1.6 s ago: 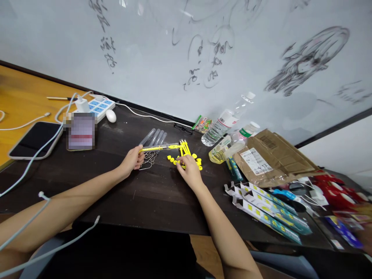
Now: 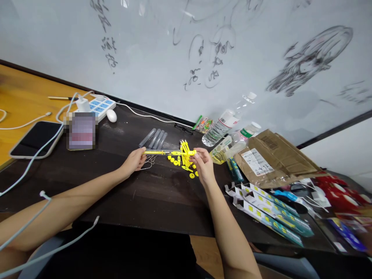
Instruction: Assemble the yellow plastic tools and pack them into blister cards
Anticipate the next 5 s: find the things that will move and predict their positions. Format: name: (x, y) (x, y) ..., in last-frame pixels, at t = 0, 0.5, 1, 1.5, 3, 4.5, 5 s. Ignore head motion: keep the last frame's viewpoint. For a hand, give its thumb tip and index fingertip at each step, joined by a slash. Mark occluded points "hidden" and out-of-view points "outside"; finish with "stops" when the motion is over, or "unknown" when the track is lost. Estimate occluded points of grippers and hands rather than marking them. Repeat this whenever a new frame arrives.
small yellow plastic cap: (192, 153) (189, 154) (188, 155) (187, 156) (187, 157) stops
left hand: (146, 148)/(140, 157) (146, 149)/(141, 158) (147, 149)/(141, 159) (147, 150)/(141, 159) (149, 150)/(143, 160) (148, 148)/(148, 160) (149, 148)/(148, 161)
right hand: (195, 154)/(195, 151) (191, 157)/(192, 152) (189, 158)/(190, 153) (189, 160)/(190, 154) (186, 161)/(189, 157) (191, 157)/(192, 159) (189, 157)/(190, 157)

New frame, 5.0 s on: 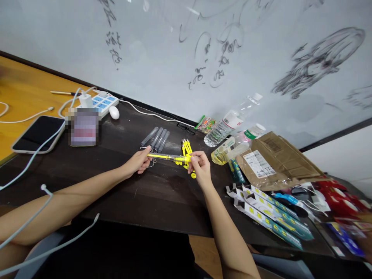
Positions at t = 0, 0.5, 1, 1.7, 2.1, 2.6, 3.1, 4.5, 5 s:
left hand: (151, 146)/(150, 159) (152, 147)/(151, 160) (152, 147)/(149, 160) (152, 147)/(151, 160) (153, 148)/(151, 159) (150, 146)/(150, 158) (151, 144)/(148, 157) (161, 159)/(162, 168) (160, 160)/(161, 168)
right hand: (192, 157)/(193, 157) (193, 156)/(194, 161) (191, 160)/(191, 158) (193, 157)/(194, 167) (192, 155)/(192, 168) (190, 158)/(191, 160) (190, 160)/(190, 159) (192, 157)/(192, 155) (187, 160)/(189, 156)

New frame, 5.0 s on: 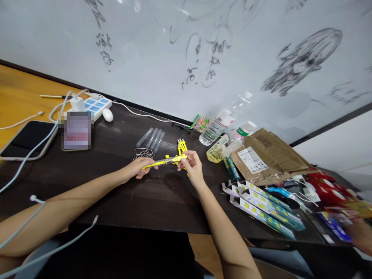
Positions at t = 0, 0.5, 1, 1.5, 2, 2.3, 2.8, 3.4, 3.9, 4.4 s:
small yellow plastic end piece: hidden hidden hidden (188, 154) (184, 158) stops
left hand: (156, 161)/(157, 169) (151, 152)/(148, 164) stops
right hand: (182, 159)/(184, 155) (193, 154)/(192, 153) (170, 162)/(173, 162) (189, 156)/(188, 153) (184, 158)/(185, 158) (185, 158)/(185, 159) (185, 159)/(185, 162) (186, 157)/(186, 164) (185, 158)/(185, 165) (181, 162)/(181, 159)

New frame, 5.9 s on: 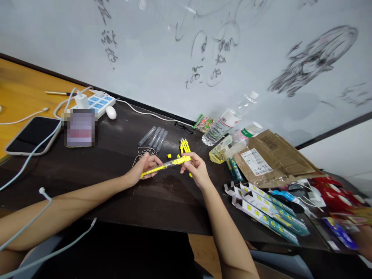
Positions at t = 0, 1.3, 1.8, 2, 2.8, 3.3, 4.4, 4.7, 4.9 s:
left hand: (150, 152)/(160, 167) (165, 168)/(160, 171) (162, 169)/(159, 172) (159, 169)/(157, 167) (160, 174)/(167, 164) (159, 174)/(169, 164) (169, 169)/(172, 162) (169, 170)/(170, 166) (169, 169)/(170, 167)
right hand: (185, 162)/(182, 156) (189, 157)/(189, 160) (186, 159)/(187, 164) (182, 159)/(185, 164) (171, 167)/(170, 165) (171, 168)/(172, 166) (175, 165)/(176, 161) (174, 168)/(175, 162) (175, 169)/(174, 162)

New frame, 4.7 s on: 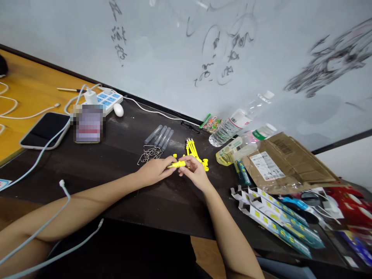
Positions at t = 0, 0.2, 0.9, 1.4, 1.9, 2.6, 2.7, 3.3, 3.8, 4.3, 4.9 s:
right hand: (180, 168)/(181, 162) (181, 169)/(180, 162) (181, 171)/(182, 165) (180, 172)/(183, 160) (180, 171)/(181, 162) (182, 166)/(183, 174) (181, 167)/(183, 173) (181, 169)/(183, 175) (181, 168)/(185, 176) stops

